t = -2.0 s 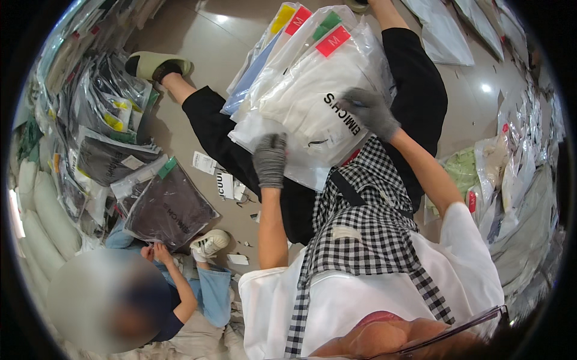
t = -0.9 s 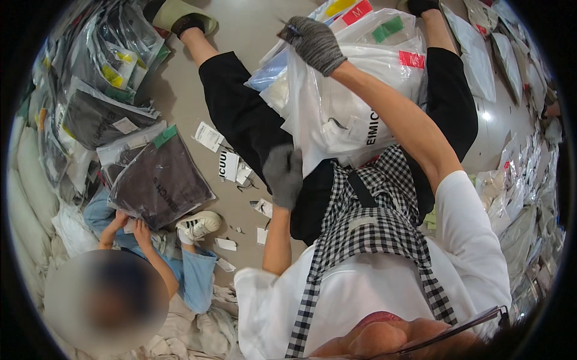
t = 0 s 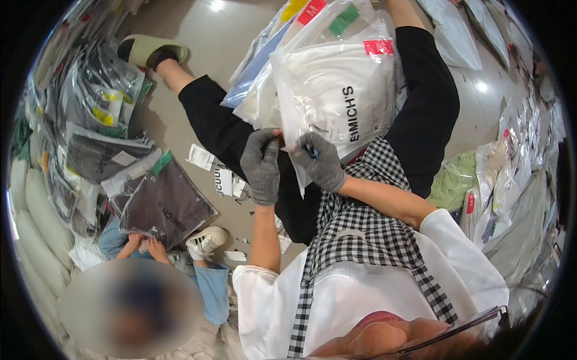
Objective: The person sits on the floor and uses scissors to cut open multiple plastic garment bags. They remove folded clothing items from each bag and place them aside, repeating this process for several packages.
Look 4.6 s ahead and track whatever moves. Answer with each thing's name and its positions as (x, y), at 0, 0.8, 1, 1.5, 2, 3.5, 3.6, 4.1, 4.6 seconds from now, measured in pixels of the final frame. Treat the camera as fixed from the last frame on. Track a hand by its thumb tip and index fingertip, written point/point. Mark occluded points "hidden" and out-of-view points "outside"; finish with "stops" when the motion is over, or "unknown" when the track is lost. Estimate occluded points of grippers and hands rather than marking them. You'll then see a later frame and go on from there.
small blue-handled scissors: (311, 151) (322, 166) (316, 175) (330, 158) hidden (284, 196) (278, 194) (272, 173) (266, 133)
clear EIMICH'S bag with red size sticker: (334, 101) (331, 101) (337, 99) (330, 106) (318, 107) (303, 126) (303, 126) (298, 130) (310, 123)
cream-white garment: (341, 97) (338, 100) (342, 99) (337, 101) (327, 94) (299, 132) (300, 132) (303, 129) (313, 126)
white hang tag with black cord: hidden hidden hidden hidden (207, 140) (259, 220) (260, 220) (261, 221) hidden
left hand: (278, 142)/(278, 136) (256, 135)/(250, 138) (299, 152)/(297, 135) (316, 143)/(310, 132) (220, 161)/(224, 147) (240, 193)/(236, 193) (242, 195)/(238, 194) (235, 200)/(230, 198) (269, 165)/(258, 158)
right hand: (291, 154)/(297, 149) (304, 166)/(312, 160) (298, 174)/(302, 166) (313, 158)/(318, 153) (306, 134)/(287, 130) (268, 183)/(279, 208) (268, 181)/(274, 207) (267, 174)/(273, 179) (269, 139)/(268, 130)

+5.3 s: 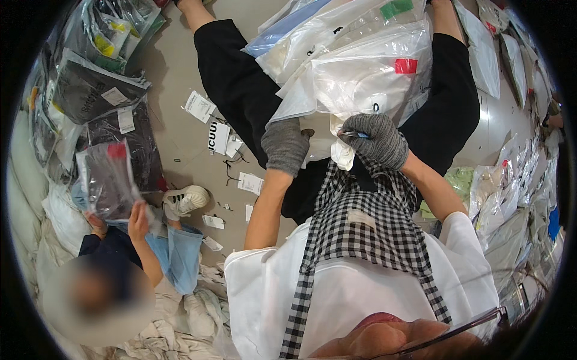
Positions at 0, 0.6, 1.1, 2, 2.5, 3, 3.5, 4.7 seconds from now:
small blue-handled scissors: (354, 135) (372, 140) (353, 130) (362, 134) (368, 131) (389, 104) (393, 102) (357, 116)
cream-white garment: (353, 106) (345, 118) (338, 111) (331, 107) (329, 112) (342, 122) (338, 130) (321, 128)
left hand: (308, 127)/(297, 115) (304, 114)/(303, 111) (315, 121)/(308, 120) (334, 148)/(329, 144) (312, 136)/(309, 131) (313, 142)/(313, 123) (324, 124)/(321, 118) (302, 109)/(303, 106)
right hand: (343, 140)/(343, 128) (366, 142)/(364, 127) (336, 142)/(336, 138) (345, 141)/(341, 139) (356, 136)/(348, 129) (375, 112)/(368, 114) (377, 108)/(365, 110) (334, 137)/(333, 127)

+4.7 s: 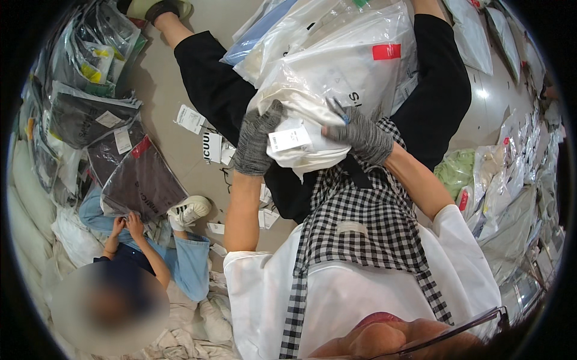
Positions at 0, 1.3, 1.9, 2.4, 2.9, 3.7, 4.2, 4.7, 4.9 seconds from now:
small blue-handled scissors: (340, 112) (301, 193) (292, 181) (294, 159) (329, 121) (376, 108) (376, 186) (398, 132) (404, 116)
clear EIMICH'S bag with red size sticker: (341, 79) (337, 96) (337, 96) (337, 96) (332, 87) (328, 90) (342, 87) (336, 68) (507, 91)
cream-white garment: (305, 128) (287, 129) (287, 127) (280, 132) (305, 124) (364, 82) (361, 90) (358, 61) (510, 99)
small white barcode label: (289, 139) (261, 162) (262, 158) hidden hidden hidden hidden hidden hidden
bagged white shirt with red size sticker: hidden hidden hidden hidden hidden hidden hidden (344, 110) (341, 76)
left hand: (283, 111)/(285, 107) (270, 179)/(270, 179) (272, 184)/(270, 177) (289, 168)/(257, 138) (299, 123)/(300, 109) (317, 151)/(323, 141) (265, 90)/(263, 83) (236, 99)/(230, 91) (262, 85)/(259, 79)
right hand: (317, 135)/(318, 125) (295, 177)/(285, 199) (300, 184)/(293, 183) (291, 157)/(283, 150) (299, 139)/(311, 121) (342, 131)/(351, 104) (360, 184)/(361, 171) (411, 82)/(409, 71) (508, 140)/(511, 130)

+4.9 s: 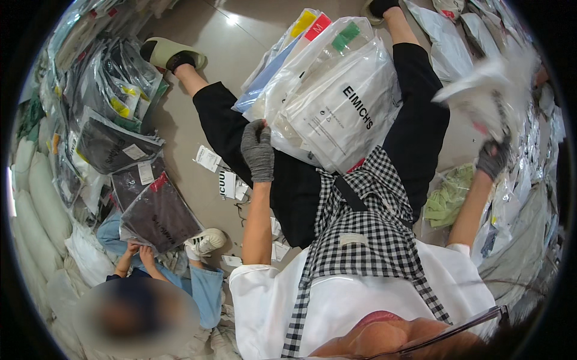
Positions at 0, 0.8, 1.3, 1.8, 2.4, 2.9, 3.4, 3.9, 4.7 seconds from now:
small blue-handled scissors: (385, 140) (397, 100) (359, 68) (322, 52) (266, 48) (286, 38) (282, 109) (316, 98) (326, 97)
clear EIMICH'S bag with red size sticker: (487, 92) (481, 152) stops
cream-white garment: (491, 99) (488, 155) stops
bagged white shirt with red size sticker: (332, 115) (315, 92) (295, 98) (328, 106) (324, 110) (324, 107) (327, 108) (330, 112) (327, 115)
white hang tag with black cord: hidden (367, 72) (333, 57) (306, 71) (303, 81) (308, 73) (311, 68) (285, 80) (250, 98)
left hand: (266, 128)/(263, 123) (257, 124)/(255, 128) (272, 147)/(270, 154) (268, 110)/(262, 105) (266, 66)/(263, 67) (266, 138)/(258, 132) (268, 124)/(265, 120) (297, 89)/(302, 74) (304, 97)/(295, 97)
right hand: (497, 139)/(497, 129) (383, 95)/(381, 92) (348, 67)/(353, 67) (311, 55)/(312, 50) (264, 53)/(270, 49) (277, 40)/(281, 38) (277, 113)/(274, 108) (312, 101)/(311, 91) (326, 99)/(322, 94)

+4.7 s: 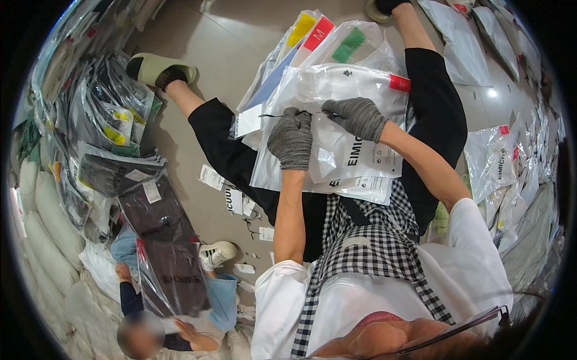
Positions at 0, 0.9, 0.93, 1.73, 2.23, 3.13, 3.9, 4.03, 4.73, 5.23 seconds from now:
small blue-handled scissors: (330, 113) (327, 130) (327, 130) (313, 122) (307, 129) (317, 191) (332, 208) (335, 190) hidden hidden
bagged white shirt with red size sticker: (332, 128) (332, 126) (332, 126) (333, 128) (333, 126) (323, 133) (327, 133) (325, 137) (470, 71) (510, 113)
white hang tag with black cord: (248, 121) (256, 121) (256, 121) (258, 123) (257, 117) (206, 155) stops
bagged white shirt with black size sticker: (361, 189) (361, 189) (361, 189) (361, 189) (361, 189) (361, 189) (361, 189) (356, 180) (334, 134) (329, 132)
left hand: (307, 115)/(297, 113) (303, 134)/(296, 134) (302, 133)/(295, 134) (302, 141)/(292, 142) (291, 132)/(281, 133) (267, 178)/(257, 167) (270, 141)/(273, 135) (252, 129)/(251, 126) (256, 122)/(250, 112) (272, 99)/(269, 96)
right hand: (330, 116)/(326, 109) (320, 124)/(326, 141) (321, 125)/(327, 142) (313, 126)/(320, 137) (313, 134)/(323, 126) (304, 194)/(311, 181) (324, 198)/(318, 189) (328, 185)/(322, 172) (499, 131)/(502, 123) (374, 87)/(369, 80)

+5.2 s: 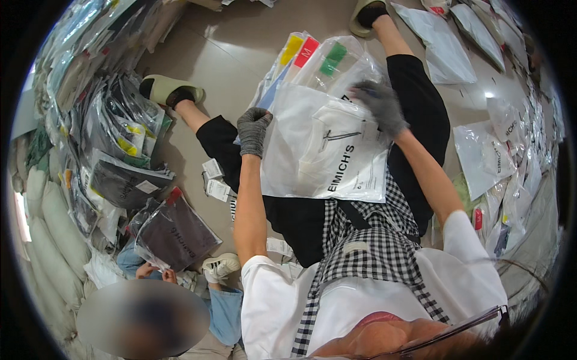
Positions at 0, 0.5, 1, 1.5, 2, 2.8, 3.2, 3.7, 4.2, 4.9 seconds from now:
small blue-handled scissors: hidden (292, 73) (296, 63) (304, 99) (311, 119) (323, 161) (346, 150) (317, 143) (309, 151) (305, 147)
bagged white shirt with black size sticker: (325, 144) (318, 142) (321, 132) (316, 133) (364, 119) (344, 128) (343, 133) (325, 135) (323, 136) (319, 137)
white hang tag with black cord: hidden hidden hidden hidden hidden hidden (283, 117) (256, 140) (250, 119) (252, 134)
left hand: (270, 116)/(267, 113) (287, 90)/(283, 88) (270, 135)/(263, 135) (266, 149)/(260, 145) (325, 146)/(331, 133) (347, 135)/(350, 128) (266, 131)/(270, 125) (269, 147)/(264, 141) (288, 148)/(284, 145) (289, 157)/(284, 155)
right hand: (357, 95)/(353, 90) (286, 81)/(289, 79) (293, 68)/(296, 63) (301, 100)/(298, 94) (286, 160)/(280, 150) (322, 161)/(316, 149) (346, 148)/(345, 140) (308, 149)/(301, 141) (304, 143)/(302, 159) (302, 151)/(301, 155)

